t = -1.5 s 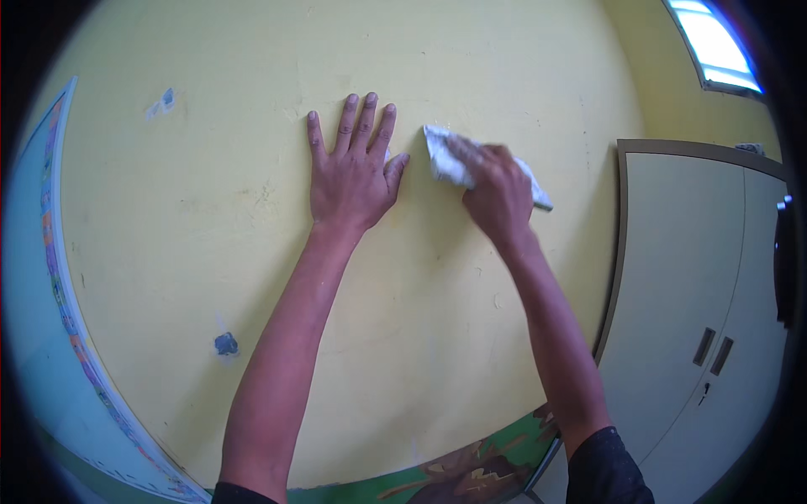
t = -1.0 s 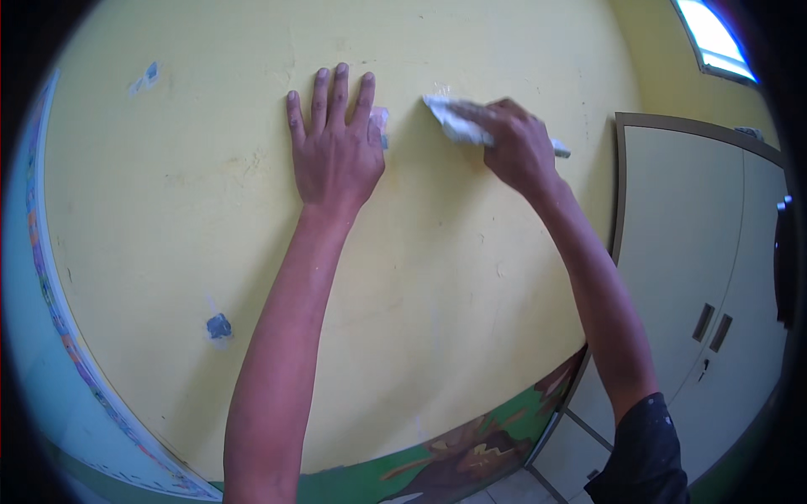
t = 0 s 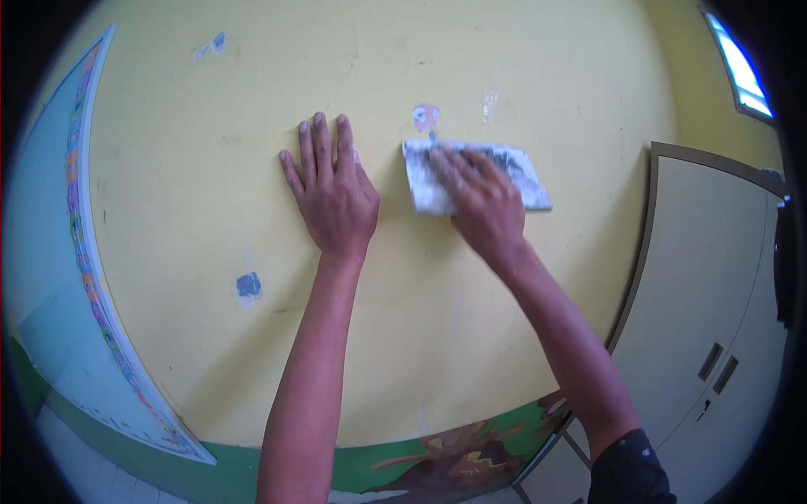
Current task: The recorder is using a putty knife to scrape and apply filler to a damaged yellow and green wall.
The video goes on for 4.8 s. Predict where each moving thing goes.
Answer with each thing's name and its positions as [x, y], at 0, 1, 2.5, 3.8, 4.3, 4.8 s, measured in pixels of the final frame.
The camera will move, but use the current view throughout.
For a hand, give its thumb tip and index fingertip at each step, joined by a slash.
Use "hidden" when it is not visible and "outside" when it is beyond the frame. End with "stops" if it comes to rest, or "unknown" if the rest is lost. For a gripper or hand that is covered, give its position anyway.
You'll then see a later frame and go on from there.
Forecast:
wide rectangular putty scraper: [474, 176] [508, 124] [503, 129] [474, 166] [466, 150] [472, 82]
left hand: [353, 154]/[342, 117] [354, 157]/[337, 117] [373, 158]/[348, 113] [372, 165]/[344, 122] [379, 181]/[346, 134] [385, 236]/[356, 187]
right hand: [463, 187]/[437, 153] [496, 130]/[486, 97] [492, 145]/[472, 108] [454, 170]/[439, 142] [450, 158]/[429, 123] [442, 109]/[433, 58]

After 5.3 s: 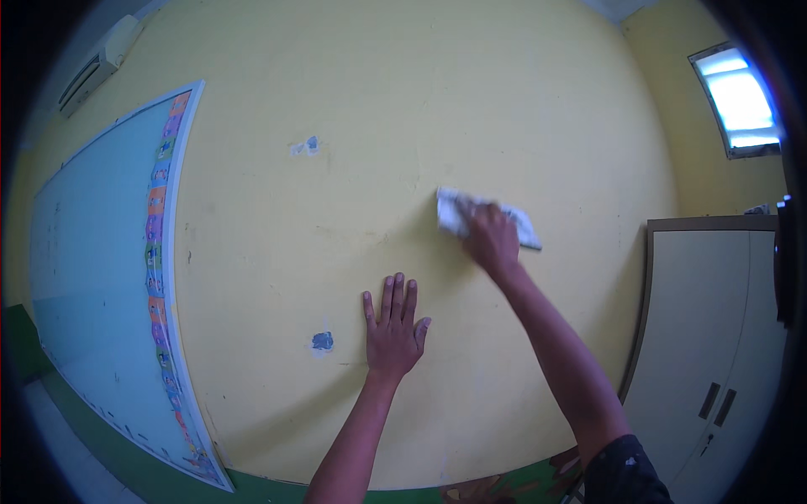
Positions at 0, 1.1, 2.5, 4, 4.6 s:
wide rectangular putty scraper: [487, 219] [528, 238] [484, 286] [571, 264] [530, 388]
right hand: [477, 230]/[467, 207] [520, 248]/[512, 216] [470, 289]/[471, 261] [561, 275]/[558, 249] [523, 398]/[520, 381]

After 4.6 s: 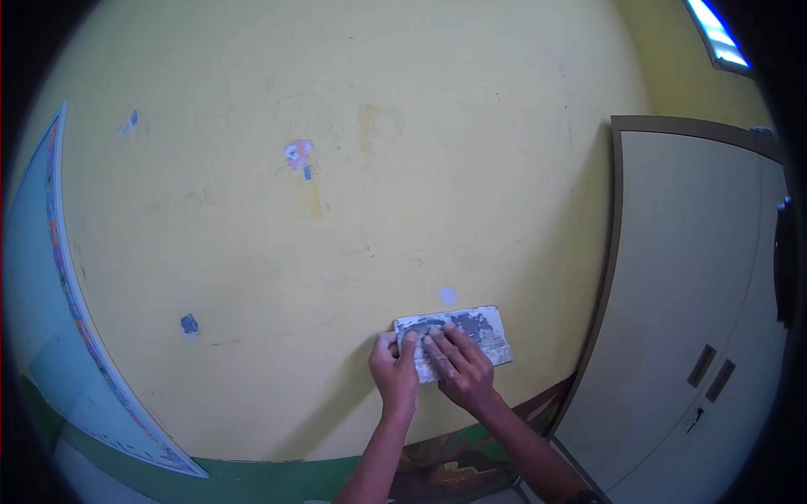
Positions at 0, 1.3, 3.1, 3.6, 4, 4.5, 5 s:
wide rectangular putty scraper: [453, 343] [406, 322] [389, 358] [392, 365] [393, 373] [398, 371] [389, 375]
left hand: [410, 334]/[404, 335] [373, 325]/[366, 325] [354, 356]/[350, 357] [355, 363]/[356, 368] [355, 375]/[352, 376] stops
right hand: [446, 356]/[436, 337] [442, 329]/[444, 299] [423, 358]/[422, 339] [420, 366]/[425, 344] [451, 384]/[457, 349] [437, 346]/[434, 355] [436, 350]/[429, 357]

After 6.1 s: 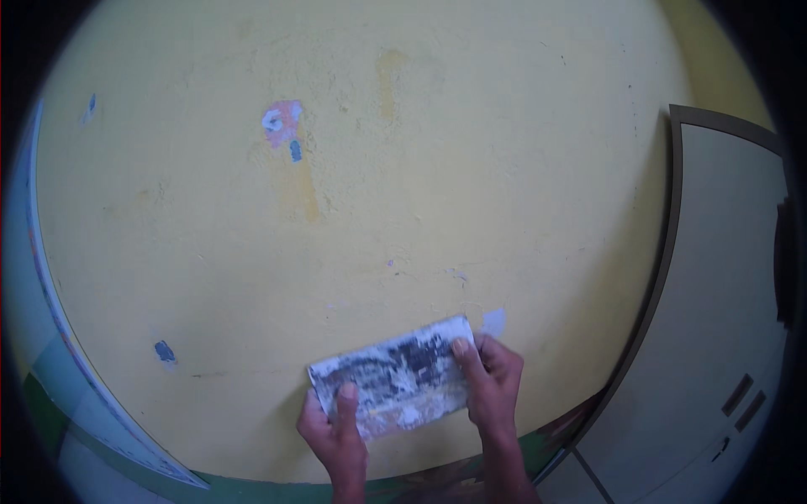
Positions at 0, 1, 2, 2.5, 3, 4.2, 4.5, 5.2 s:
wide rectangular putty scraper: [395, 377] [411, 381] [416, 396] [410, 369] [426, 394] [429, 390] [426, 393] [405, 303]
left hand: [351, 396]/[346, 392] [361, 385]/[359, 380] [366, 401]/[363, 399] [363, 376]/[360, 375] [379, 388]/[376, 387] [380, 390]/[377, 390] [380, 394]/[375, 392] [328, 326]/[326, 311]
right hand: [461, 352]/[454, 360] [475, 346]/[467, 356] [481, 361]/[471, 370] [481, 332]/[472, 339] [490, 353]/[482, 360] [487, 357]/[478, 367] [486, 356]/[476, 366] [475, 271]/[472, 297]

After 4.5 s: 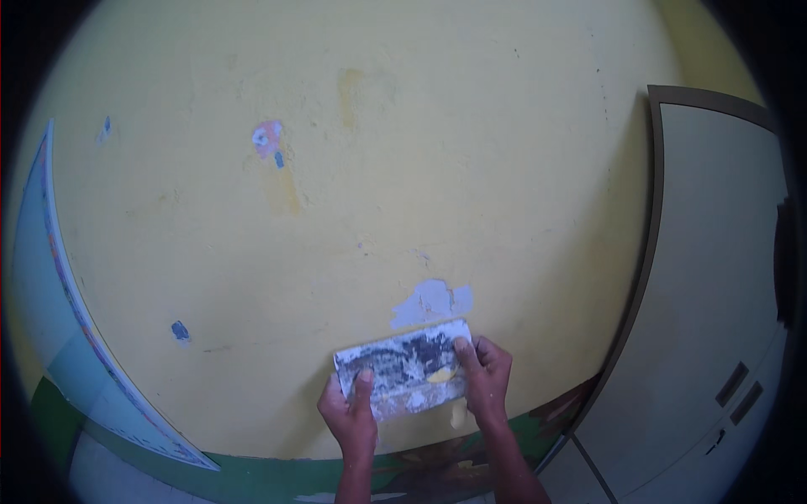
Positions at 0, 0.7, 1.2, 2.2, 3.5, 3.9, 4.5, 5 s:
wide rectangular putty scraper: [405, 369] [379, 286] outside outside [453, 464] [476, 332] [473, 325] [438, 280]
left hand: [363, 368]/[361, 368] [316, 306]/[316, 295] [308, 503]/[298, 502] outside [414, 475]/[413, 458] [419, 349]/[429, 333] [419, 334]/[430, 323] [375, 304]/[397, 297]
right hand: [460, 337]/[453, 346] [437, 257]/[439, 281] [378, 351]/[391, 310] outside [450, 480]/[434, 457] [459, 361]/[436, 337] [444, 348]/[435, 325] [410, 317]/[395, 292]

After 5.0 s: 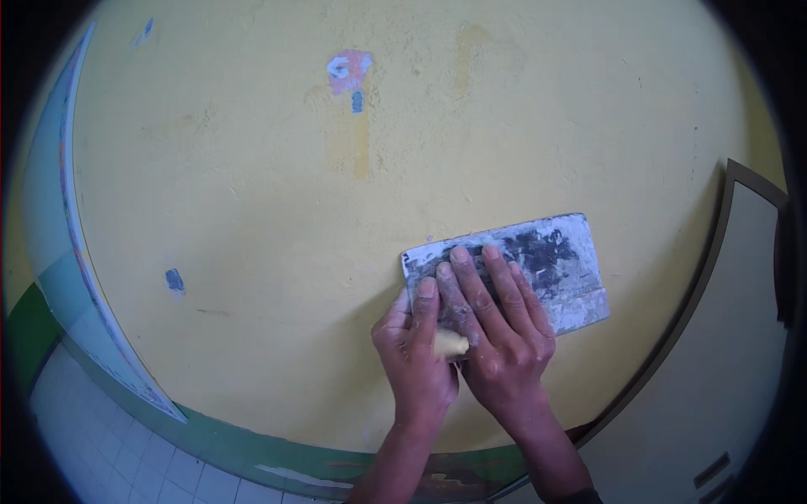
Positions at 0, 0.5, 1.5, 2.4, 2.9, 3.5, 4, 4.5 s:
wide rectangular putty scraper: [506, 285] [508, 354] [496, 323] [529, 362] [523, 361] [527, 354] stops
left hand: [427, 294]/[450, 291] [443, 352]/[458, 345] [429, 318]/[443, 311] [469, 345]/[485, 350] [469, 350]/[479, 350] [471, 343]/[479, 352] [465, 341]/[478, 351] [468, 343]/[476, 343]
right hand: [464, 319]/[455, 286] [469, 376]/[463, 350] [456, 344]/[451, 315] [491, 372]/[491, 346] [489, 373]/[487, 347] [491, 367]/[490, 338] [486, 367]/[488, 343] [490, 363]/[488, 333]

